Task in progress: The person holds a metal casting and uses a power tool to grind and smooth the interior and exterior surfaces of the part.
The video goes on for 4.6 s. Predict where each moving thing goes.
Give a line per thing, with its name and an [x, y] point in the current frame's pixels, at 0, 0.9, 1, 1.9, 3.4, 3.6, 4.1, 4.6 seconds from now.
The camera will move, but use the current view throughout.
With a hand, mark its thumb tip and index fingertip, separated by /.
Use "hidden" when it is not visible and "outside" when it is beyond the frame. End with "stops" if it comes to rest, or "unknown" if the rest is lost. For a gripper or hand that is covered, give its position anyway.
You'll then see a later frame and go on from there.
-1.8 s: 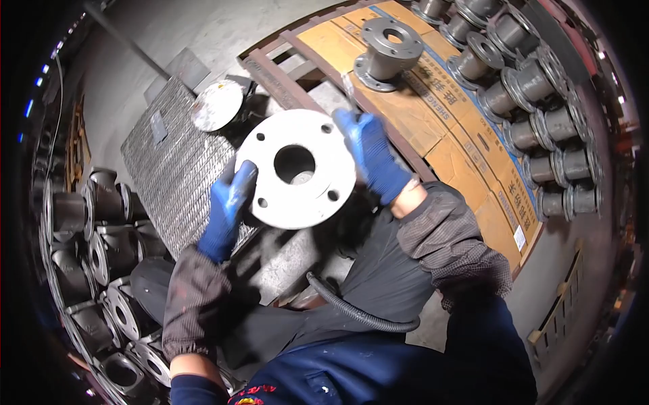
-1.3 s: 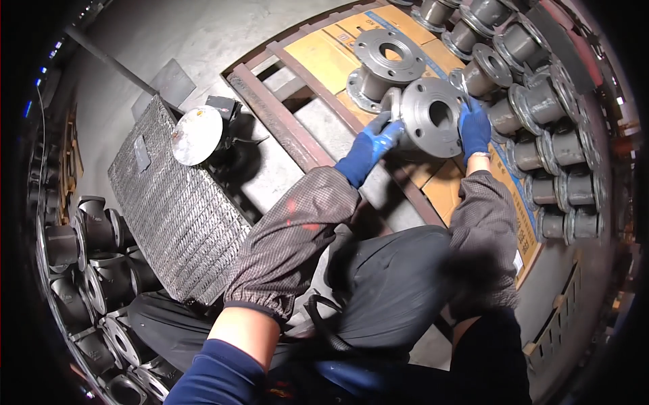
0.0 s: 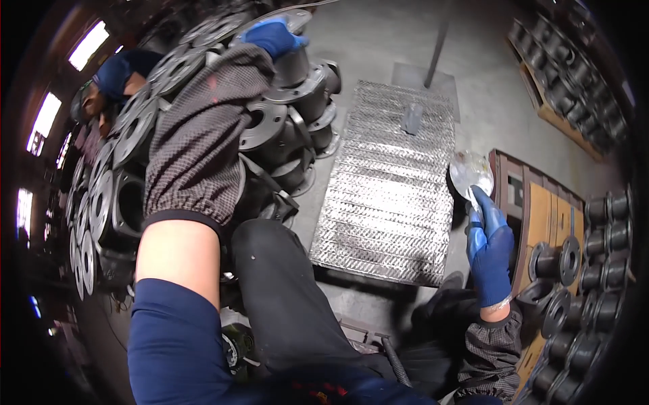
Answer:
gray flanged metal valve casting marked 65mm: [287, 53] [378, 170] [396, 184] [383, 226] [374, 266] [367, 250] [371, 249] [362, 253]
thin metal scraper with taped handle: [475, 202] [482, 217] [486, 206] [493, 206] [447, 253] [430, 254] [453, 251] [453, 263]
left hand: [300, 33]/[285, 17] [393, 173]/[400, 134] [408, 210]/[423, 176] [338, 187]/[344, 187] [372, 244]/[385, 212] [342, 225]/[343, 202] [370, 265]/[349, 215] [344, 261]/[340, 234]
right hand: [479, 218]/[476, 191] [488, 229]/[488, 202] [486, 231]/[485, 206] [481, 209]/[472, 200] [429, 261]/[418, 237] [414, 227]/[402, 230] [443, 225]/[426, 217] [444, 233]/[431, 241]

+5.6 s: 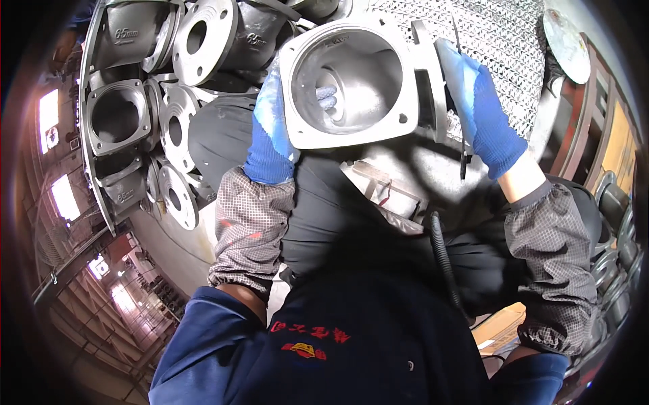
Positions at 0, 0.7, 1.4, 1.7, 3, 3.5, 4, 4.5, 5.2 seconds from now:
gray flanged metal valve casting marked 65mm: [360, 85] [392, 84] [442, 74] [433, 67] [448, 94] [448, 94] [451, 95] [452, 94] [456, 95]
thin metal scraper with taped handle: [462, 101] [489, 118] [487, 174] [482, 208] [465, 181] [466, 183] [449, 197] [475, 201] [458, 192]
left hand: [272, 71]/[303, 58] [302, 52]/[322, 40] [371, 20]/[404, 25] [367, 7]/[397, 8] [378, 45]/[403, 41] [370, 44]/[403, 44] [375, 47]/[400, 48] [399, 59]/[407, 40] [385, 52]/[407, 47]
right hand: [438, 50]/[434, 49] [478, 65]/[466, 71] [536, 92]/[528, 83] [481, 208]/[429, 192] [450, 157]/[434, 116] [444, 127]/[424, 130] [404, 124]/[409, 97] [444, 124]/[433, 111] [433, 127]/[424, 95]

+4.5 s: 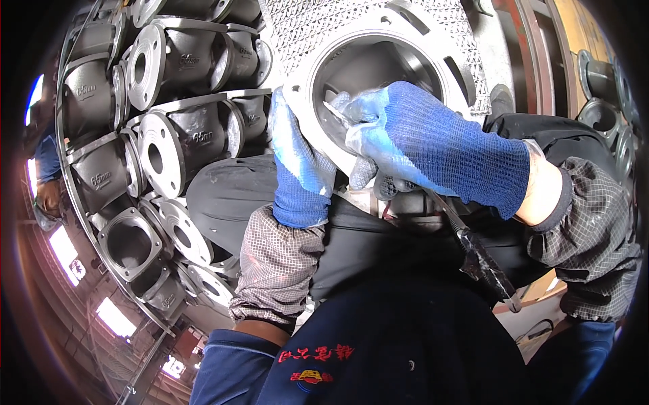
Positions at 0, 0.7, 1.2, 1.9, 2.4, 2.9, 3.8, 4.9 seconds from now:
gray flanged metal valve casting marked 65mm: [377, 89] [376, 88] [373, 86] [370, 97] [369, 92] [359, 85] [332, 56] [354, 83]
thin metal scraper with taped handle: [426, 194] [413, 189] [409, 198] [493, 140] [527, 99] [484, 79] [439, 64] [436, 151]
left hand: [303, 100]/[303, 74] [286, 103]/[307, 81] [317, 115]/[297, 82] [294, 127]/[270, 95] [322, 166]/[327, 96] [309, 157]/[310, 120] [238, 66]/[270, 48] [268, 93]/[254, 71]
right hand: [345, 153]/[348, 132] [356, 146]/[336, 121] [348, 154]/[331, 142] [453, 60]/[406, 35] [506, 29]/[479, 7] [462, 27]/[449, 11] outside [434, 68]/[416, 72]

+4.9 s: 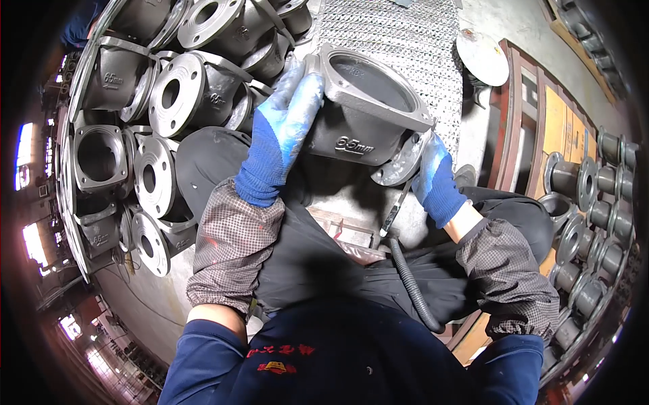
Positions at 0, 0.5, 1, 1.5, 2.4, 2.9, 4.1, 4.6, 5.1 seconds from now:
gray flanged metal valve casting marked 65mm: [367, 113] [382, 109] [379, 102] [379, 103] [387, 107] [382, 113] [345, 108] [360, 96] [371, 97]
thin metal scraper with taped handle: [404, 194] [436, 145] [467, 90] [475, 86] hidden hidden [411, 175] [415, 167] [422, 169]
left hand: [316, 84]/[305, 67] [352, 65]/[340, 48] [359, 66]/[350, 43] [358, 65]/[348, 44] [370, 74]/[357, 48] [361, 79]/[348, 50] [273, 68]/[291, 63] [291, 53]/[311, 52] [307, 53]/[325, 59]
right hand: [427, 130]/[412, 128] [446, 91]/[440, 71] [440, 78]/[424, 64] [438, 73]/[431, 65] [396, 73]/[430, 56] [455, 49]/[457, 45] [422, 104]/[402, 106] [434, 90]/[413, 92] [446, 97]/[425, 94]

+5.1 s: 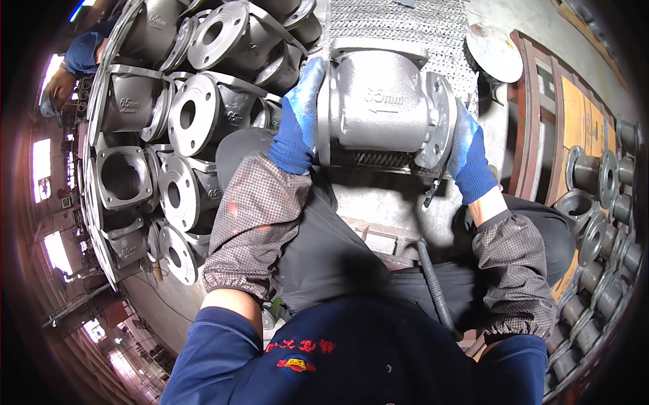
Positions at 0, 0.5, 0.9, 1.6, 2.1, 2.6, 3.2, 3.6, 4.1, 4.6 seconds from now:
gray flanged metal valve casting marked 65mm: [383, 105] [396, 107] [397, 107] [390, 106] [390, 106] [390, 106] [384, 103] [382, 103] [381, 102] [386, 103]
thin metal scraper with taped handle: [440, 174] hidden hidden [569, 276] [406, 181] [415, 153] [388, 79] [381, 76] [376, 79] [377, 68]
pencil die grinder with black hose: [432, 281] [432, 281] [438, 272] [466, 192] [337, 209] [370, 178] [360, 82] [355, 79] [359, 80] [376, 70]
left hand: [314, 66]/[335, 70] [345, 87]/[351, 81] [354, 96]/[337, 95] [322, 79]/[345, 86] [362, 159]/[369, 119] [368, 133]/[392, 139] [356, 126]/[333, 93] [356, 127]/[336, 95] [356, 127]/[331, 94] [347, 130]/[333, 97]
right hand: [460, 98]/[439, 97] [425, 209]/[427, 202] [424, 257]/[424, 252] [532, 282]/[510, 210] [380, 189]/[388, 161] [384, 158]/[371, 144] [382, 97]/[386, 89] [379, 94]/[385, 83] [380, 93]/[382, 80] [382, 83]/[384, 79]

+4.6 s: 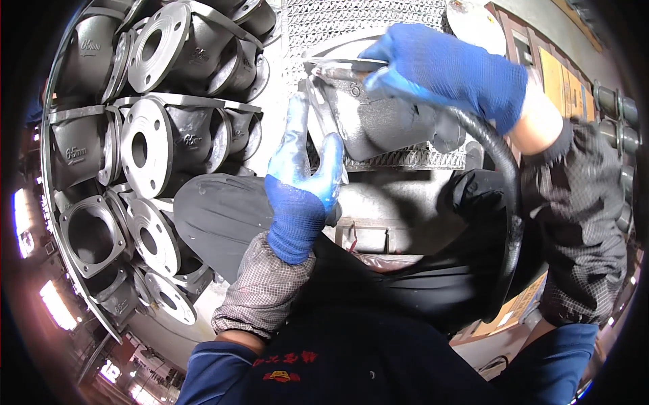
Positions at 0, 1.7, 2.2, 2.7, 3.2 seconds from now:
thin metal scraper with taped handle: [365, 63] [345, 65] [367, 63] [365, 68] [487, 68]
pencil die grinder with black hose: [385, 81] [391, 82] [386, 79] [383, 80] [442, 82]
left hand: [334, 140]/[311, 101] [336, 139]/[306, 102] [335, 139]/[316, 107] [340, 143]/[318, 107] [266, 87]/[300, 68]
right hand: [374, 83]/[373, 75] [361, 74]/[370, 74] [377, 80]/[370, 70] [369, 81]/[367, 71] [455, 91]/[443, 75]

